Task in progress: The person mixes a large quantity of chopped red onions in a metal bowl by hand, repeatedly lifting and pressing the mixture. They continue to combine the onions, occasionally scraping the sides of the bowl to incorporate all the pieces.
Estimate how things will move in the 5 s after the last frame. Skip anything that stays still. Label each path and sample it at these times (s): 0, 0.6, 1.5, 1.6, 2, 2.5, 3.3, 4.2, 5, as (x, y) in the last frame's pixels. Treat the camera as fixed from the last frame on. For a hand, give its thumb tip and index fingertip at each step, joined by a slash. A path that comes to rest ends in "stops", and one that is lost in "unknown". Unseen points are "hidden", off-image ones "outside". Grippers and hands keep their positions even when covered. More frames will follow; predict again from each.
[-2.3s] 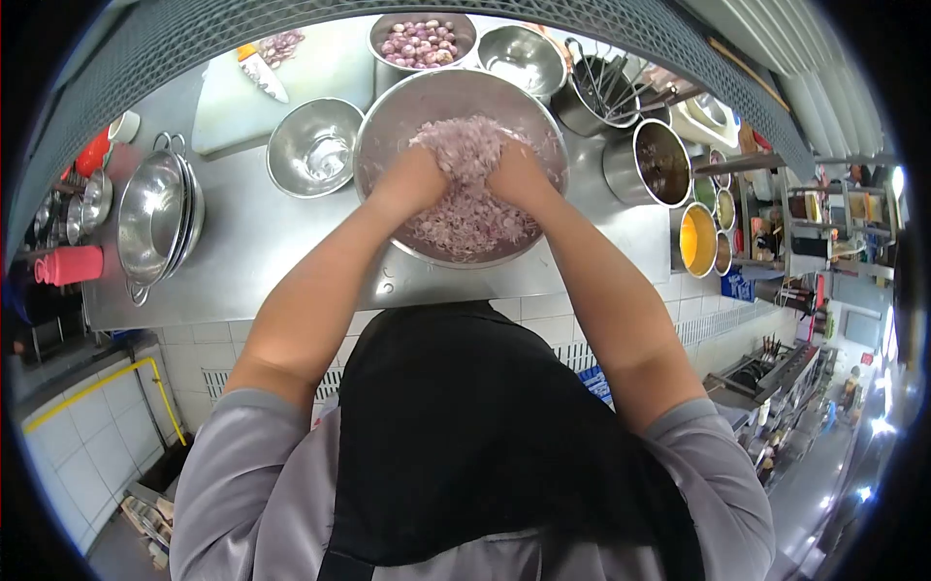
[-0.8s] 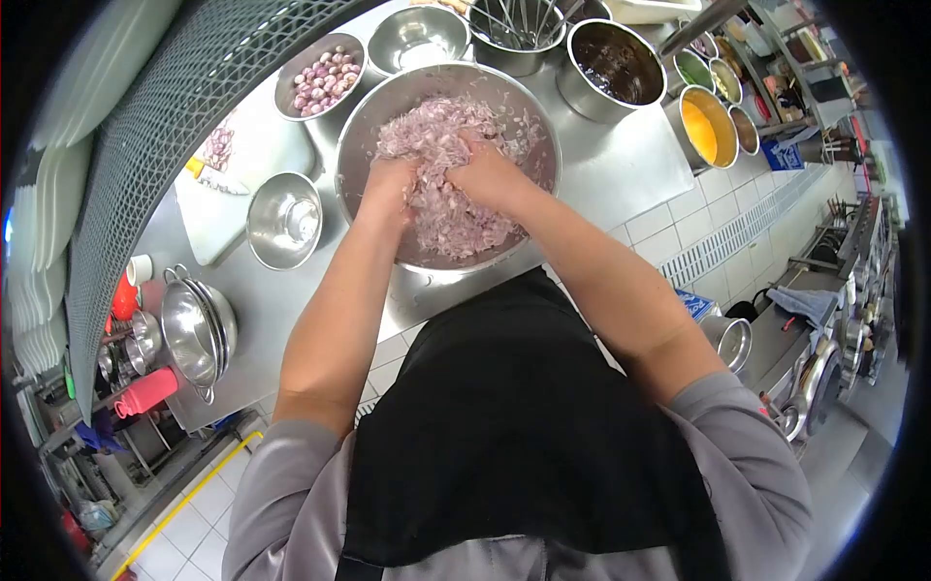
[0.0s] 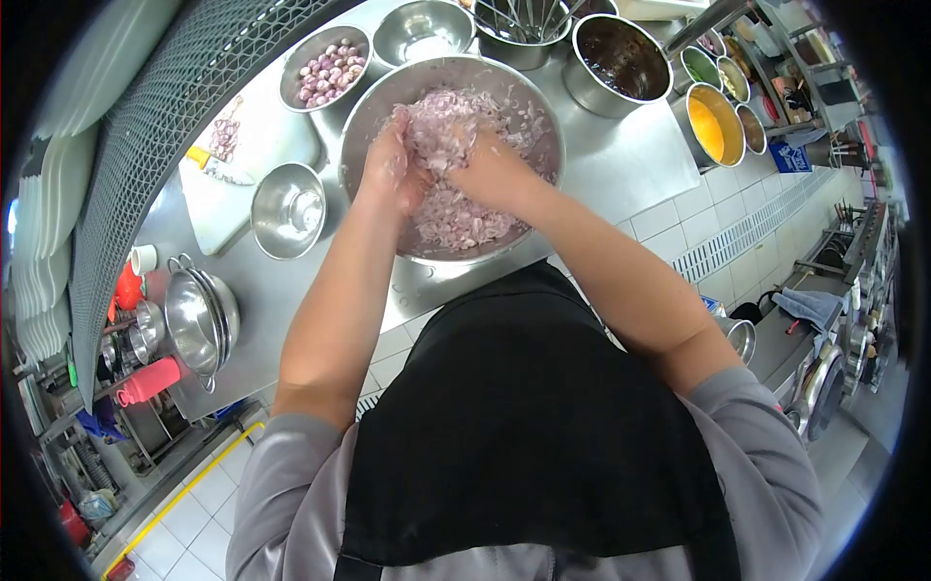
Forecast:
left hand: (400, 115)/(430, 115) (415, 151)/(421, 137) (439, 185)/(438, 173) (426, 174)/(426, 149) (410, 160)/(403, 167) (401, 187)/(409, 170) (400, 195)/(400, 194) (424, 198)/(427, 194) (422, 138)/(422, 120)
right hand: (450, 165)/(457, 122) (466, 131)/(472, 105) (476, 174)/(474, 140) (478, 162)/(475, 129) (469, 149)/(477, 134) (482, 230)/(466, 187) (441, 204)/(433, 195) (456, 197)/(451, 194) (479, 160)/(482, 155)

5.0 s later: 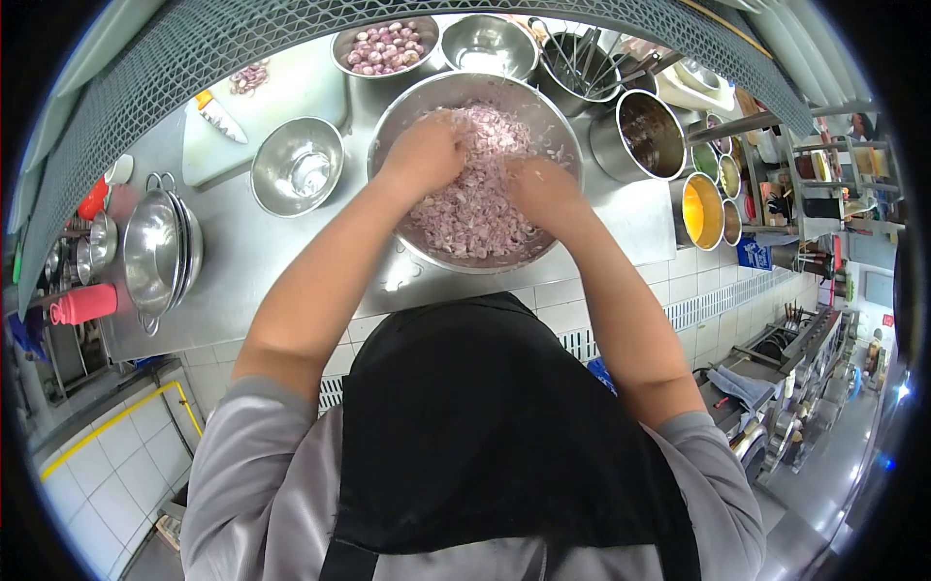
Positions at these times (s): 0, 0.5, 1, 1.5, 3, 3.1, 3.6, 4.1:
left hand: (466, 142)/(470, 127) (450, 139)/(447, 138) (485, 122)/(470, 104) (483, 137)/(462, 162) (456, 181)/(437, 163) (442, 166)/(421, 153) (468, 130)/(470, 126) (484, 136)/(483, 137)
right hand: (511, 181)/(512, 178) (507, 178)/(505, 178) (474, 131)/(481, 115) (505, 135)/(518, 139) (502, 153)/(507, 127) (500, 158)/(517, 120) (479, 138)/(492, 111) (499, 116)/(505, 128)

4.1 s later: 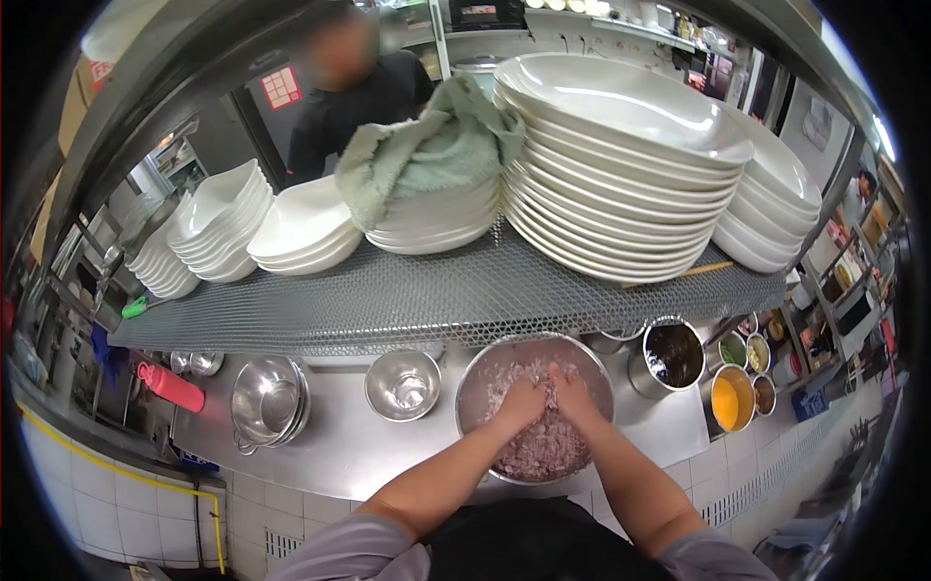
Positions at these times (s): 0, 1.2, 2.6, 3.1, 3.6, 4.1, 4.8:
left hand: (541, 380)/(542, 379) (539, 387)/(536, 369) (519, 407)/(522, 390) (508, 415)/(498, 406) (515, 411)/(515, 404) (505, 392)/(502, 383) (497, 394)/(495, 380)
right hand: (551, 365)/(558, 371) (548, 401)/(550, 380) (558, 416)/(562, 394) (553, 446)/(557, 419) (562, 415)/(558, 392) (555, 378)/(565, 379) (549, 434)/(549, 415)

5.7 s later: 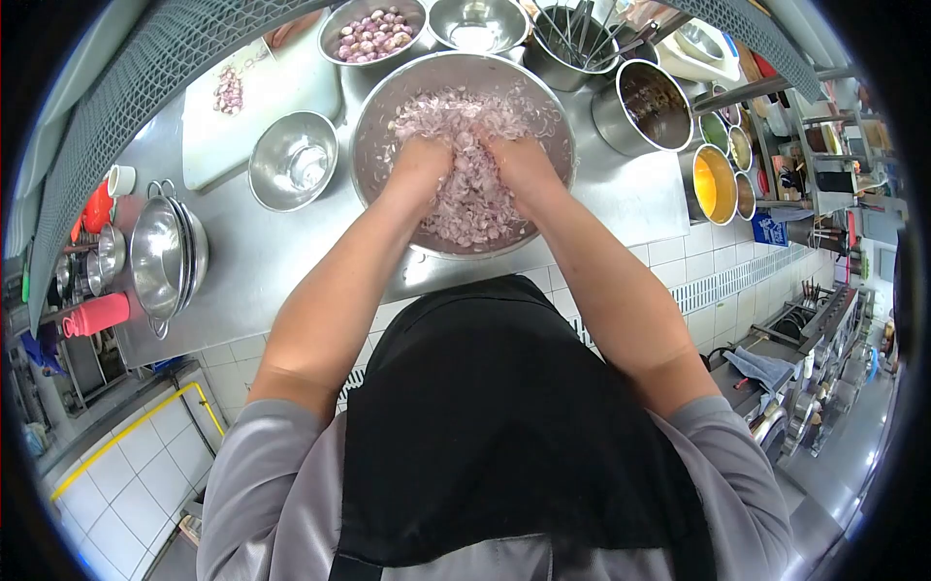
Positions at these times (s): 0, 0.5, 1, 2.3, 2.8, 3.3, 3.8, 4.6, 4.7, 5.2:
left hand: (449, 140)/(454, 146) (454, 139)/(461, 147) (452, 137)/(450, 152) (442, 172)/(427, 149) (448, 118)/(455, 107) (419, 116)/(427, 113) (421, 155)/(425, 134) (439, 207)/(437, 188) stops
right hand: (474, 136)/(480, 143) (469, 174)/(481, 131) (466, 149)/(466, 120) (497, 139)/(510, 138) (456, 125)/(464, 103) (487, 117)/(510, 124) (492, 133)/(492, 111) (438, 137)/(428, 117) (438, 114)/(442, 96) (482, 95)/(483, 79)

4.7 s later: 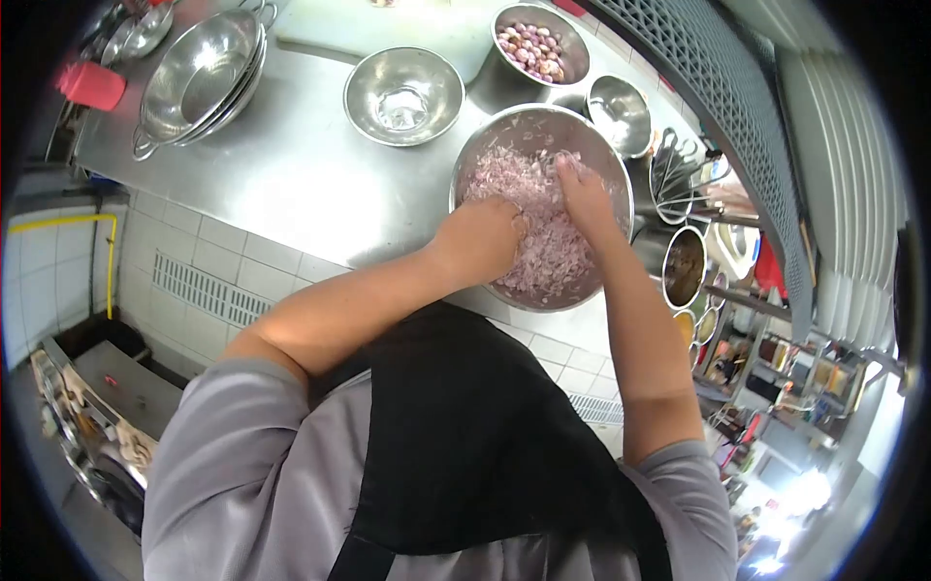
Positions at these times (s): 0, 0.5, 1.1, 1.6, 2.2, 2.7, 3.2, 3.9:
chopped red onions: (537, 218) (541, 221) (532, 221) (542, 227) (534, 225) (539, 237) (533, 235) (539, 222)
left hand: (512, 243)/(516, 229) (511, 247)/(516, 230) (533, 200)/(540, 181) (568, 183)/(544, 177) (540, 207)/(545, 190) (567, 191)/(569, 177) (553, 192)/(557, 183) (511, 186)/(505, 180)
right hand: (559, 168)/(566, 154) (599, 183)/(604, 169) (563, 202)/(566, 182) (589, 198)/(588, 202) (554, 262)/(552, 238) (577, 201)/(573, 196) (560, 203)/(570, 196) (561, 261)/(569, 246)

